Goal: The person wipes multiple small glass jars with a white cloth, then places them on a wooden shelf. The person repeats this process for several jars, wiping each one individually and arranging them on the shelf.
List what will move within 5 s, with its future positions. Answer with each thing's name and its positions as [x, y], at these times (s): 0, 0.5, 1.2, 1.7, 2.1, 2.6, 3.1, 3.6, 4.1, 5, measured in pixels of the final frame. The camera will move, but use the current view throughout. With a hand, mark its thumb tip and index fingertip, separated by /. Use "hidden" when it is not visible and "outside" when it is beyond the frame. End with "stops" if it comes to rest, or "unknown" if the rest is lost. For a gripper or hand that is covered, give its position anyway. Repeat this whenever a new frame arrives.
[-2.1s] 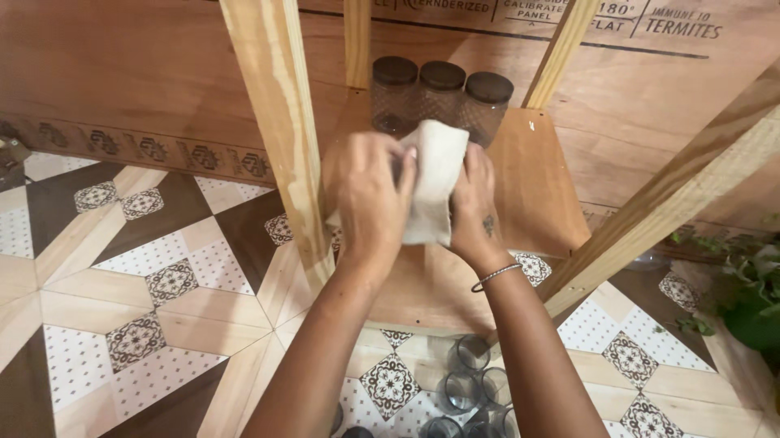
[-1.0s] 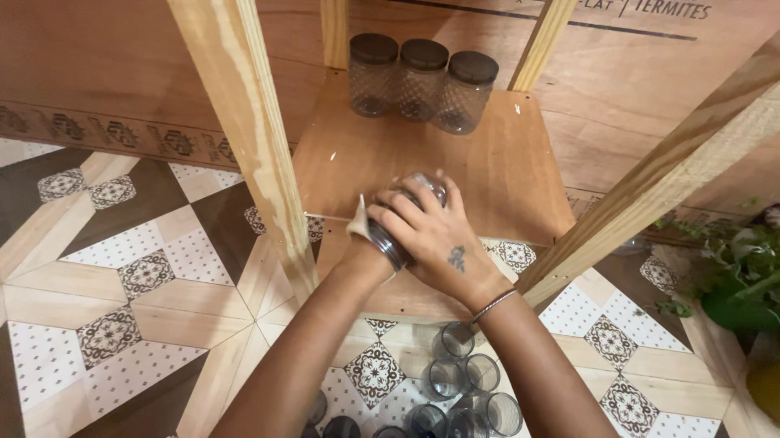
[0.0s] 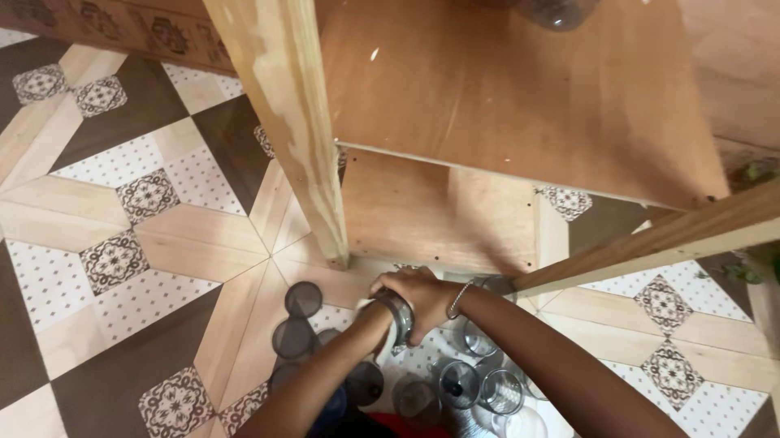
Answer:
white cloth: [385, 331] [401, 324] [327, 321] [326, 320] [326, 322] [320, 308] [428, 265] [442, 297] [441, 362] [452, 302]
quilted smoky glass jar: [400, 309] [427, 339] [401, 303] [407, 322] [407, 322] [407, 322] [407, 322] [407, 322] [407, 322] hidden
dark round jar lid: [328, 342] [328, 342] hidden hidden hidden hidden [448, 323] [452, 350] [463, 346] [457, 351]
left hand: [427, 308]/[427, 306] [420, 359]/[416, 345] [347, 343]/[346, 329] [345, 354]/[343, 341] [335, 354]/[340, 340] [339, 340]/[331, 314] [443, 309]/[435, 287] [462, 334]/[447, 313] [443, 343]/[440, 364] [453, 350]/[450, 301]
right hand: [414, 343]/[372, 291] [435, 367]/[405, 343] [401, 332]/[405, 277] [421, 356]/[410, 287] [432, 319]/[430, 275] [435, 294]/[433, 282] [480, 278]/[438, 272] [459, 310]/[438, 313] [478, 290]/[448, 303] [480, 302]/[457, 286]

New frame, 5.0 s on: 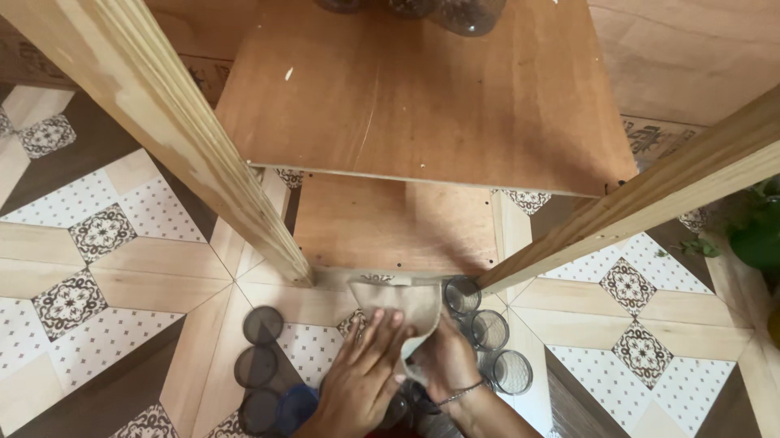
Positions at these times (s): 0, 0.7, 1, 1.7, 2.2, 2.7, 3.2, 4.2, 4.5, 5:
white cloth: [400, 314] [377, 306] [362, 305] [348, 353] [353, 369] [340, 381] [374, 406] [405, 374] [404, 382] [372, 413]
quilted smoky glass jar: hidden hidden hidden [373, 341] [373, 344] [376, 340] [385, 360] [418, 360] [413, 372] [397, 361]
dark round jar lid: [414, 363] [369, 358] [361, 354] [378, 343] [377, 346] [408, 331] [420, 353] [438, 350] [439, 365] [432, 348]
left hand: [404, 362]/[398, 313] [370, 306]/[357, 316] [347, 295]/[347, 320] [358, 376]/[348, 321] [365, 359]/[355, 325] [350, 344]/[344, 313] [362, 345]/[388, 352] [406, 426]/[394, 366] [385, 417]/[396, 384] [377, 362]/[393, 348]
right hand: [433, 311]/[412, 297] [401, 318]/[373, 325] [374, 355]/[368, 335] [389, 336]/[382, 315] [379, 372]/[359, 327] [391, 349]/[396, 301] [422, 368]/[403, 321] [447, 308]/[413, 314] [429, 316]/[396, 328] [451, 347]/[421, 307]

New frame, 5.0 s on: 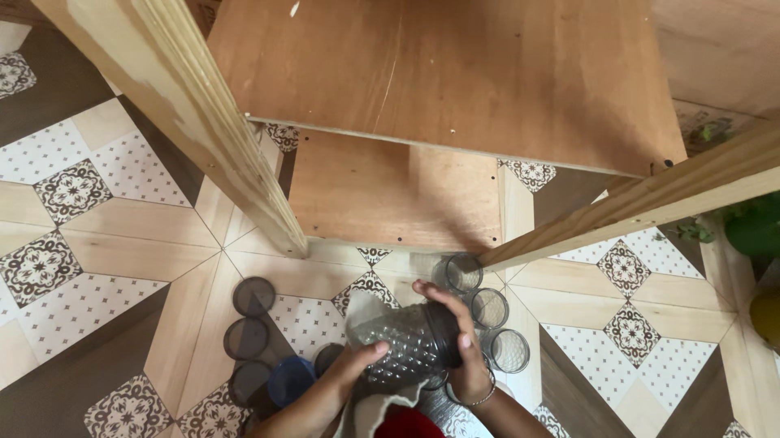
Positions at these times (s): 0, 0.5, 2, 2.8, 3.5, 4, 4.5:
white cloth: [372, 395] [382, 364] [410, 373] [426, 368] [642, 1] [507, 182] [517, 64]
quilted smoky glass jar: [402, 346] [410, 352] [413, 367] [471, 315] [580, 59] [569, 29] [541, 51]
dark round jar lid: [444, 335] [454, 335] [452, 359] [567, 324] [676, 20] outside hidden
left hand: [379, 345]/[393, 329] [403, 386]/[381, 316] [382, 390]/[405, 400] [446, 346]/[415, 256] [645, 139]/outside [580, 43]/outside [623, 219]/[639, 65]
right hand: [465, 335]/[431, 290] [472, 329]/[446, 276] [449, 310]/[404, 308] [612, 368]/[528, 247] outside outside outside

